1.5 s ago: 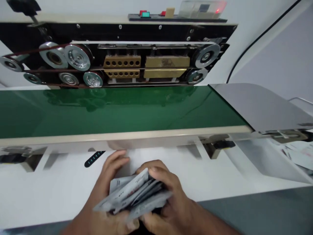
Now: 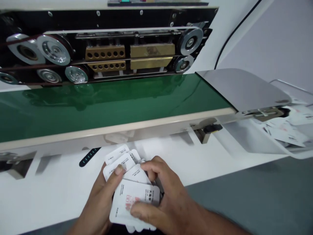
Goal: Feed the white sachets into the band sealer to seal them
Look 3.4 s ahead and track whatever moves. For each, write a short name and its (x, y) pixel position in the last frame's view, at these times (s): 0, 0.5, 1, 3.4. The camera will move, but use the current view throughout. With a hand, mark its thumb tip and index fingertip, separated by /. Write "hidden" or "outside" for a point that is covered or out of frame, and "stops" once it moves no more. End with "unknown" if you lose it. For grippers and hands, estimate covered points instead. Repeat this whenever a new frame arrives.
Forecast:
stack of white sachets: (128, 183) (126, 182) (123, 190) (134, 181)
white sachet with red print: (134, 203) (138, 192) (138, 168) (184, 64)
left hand: (121, 163)/(120, 156) (128, 174)/(117, 155) (123, 171)/(115, 154) (130, 169)/(126, 160)
right hand: (137, 208)/(143, 173) (139, 202)/(142, 165) (147, 165)/(149, 153) (168, 109)/(167, 100)

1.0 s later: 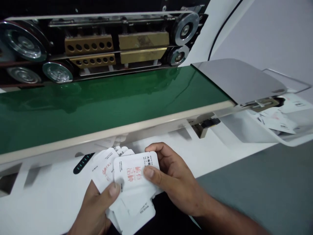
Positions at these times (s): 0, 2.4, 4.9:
stack of white sachets: (122, 195) (133, 184) hidden
white sachet with red print: (136, 174) (180, 53) (180, 53)
white sachet with red print: hidden (143, 185) (197, 53)
left hand: (120, 176)/(111, 156) (128, 173)/(124, 161) unknown
right hand: (145, 169)/(147, 155) (165, 106)/(163, 96) (197, 47)/(208, 33)

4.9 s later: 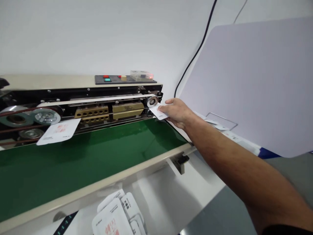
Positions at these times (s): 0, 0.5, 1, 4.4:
white sachet with red print: (159, 112) (139, 122) (139, 122) hidden
white sachet with red print: hidden outside (115, 231) (146, 120)
right hand: (157, 109)/(162, 102) (124, 222)/(130, 189) outside/(122, 194) (154, 124)/(164, 108)

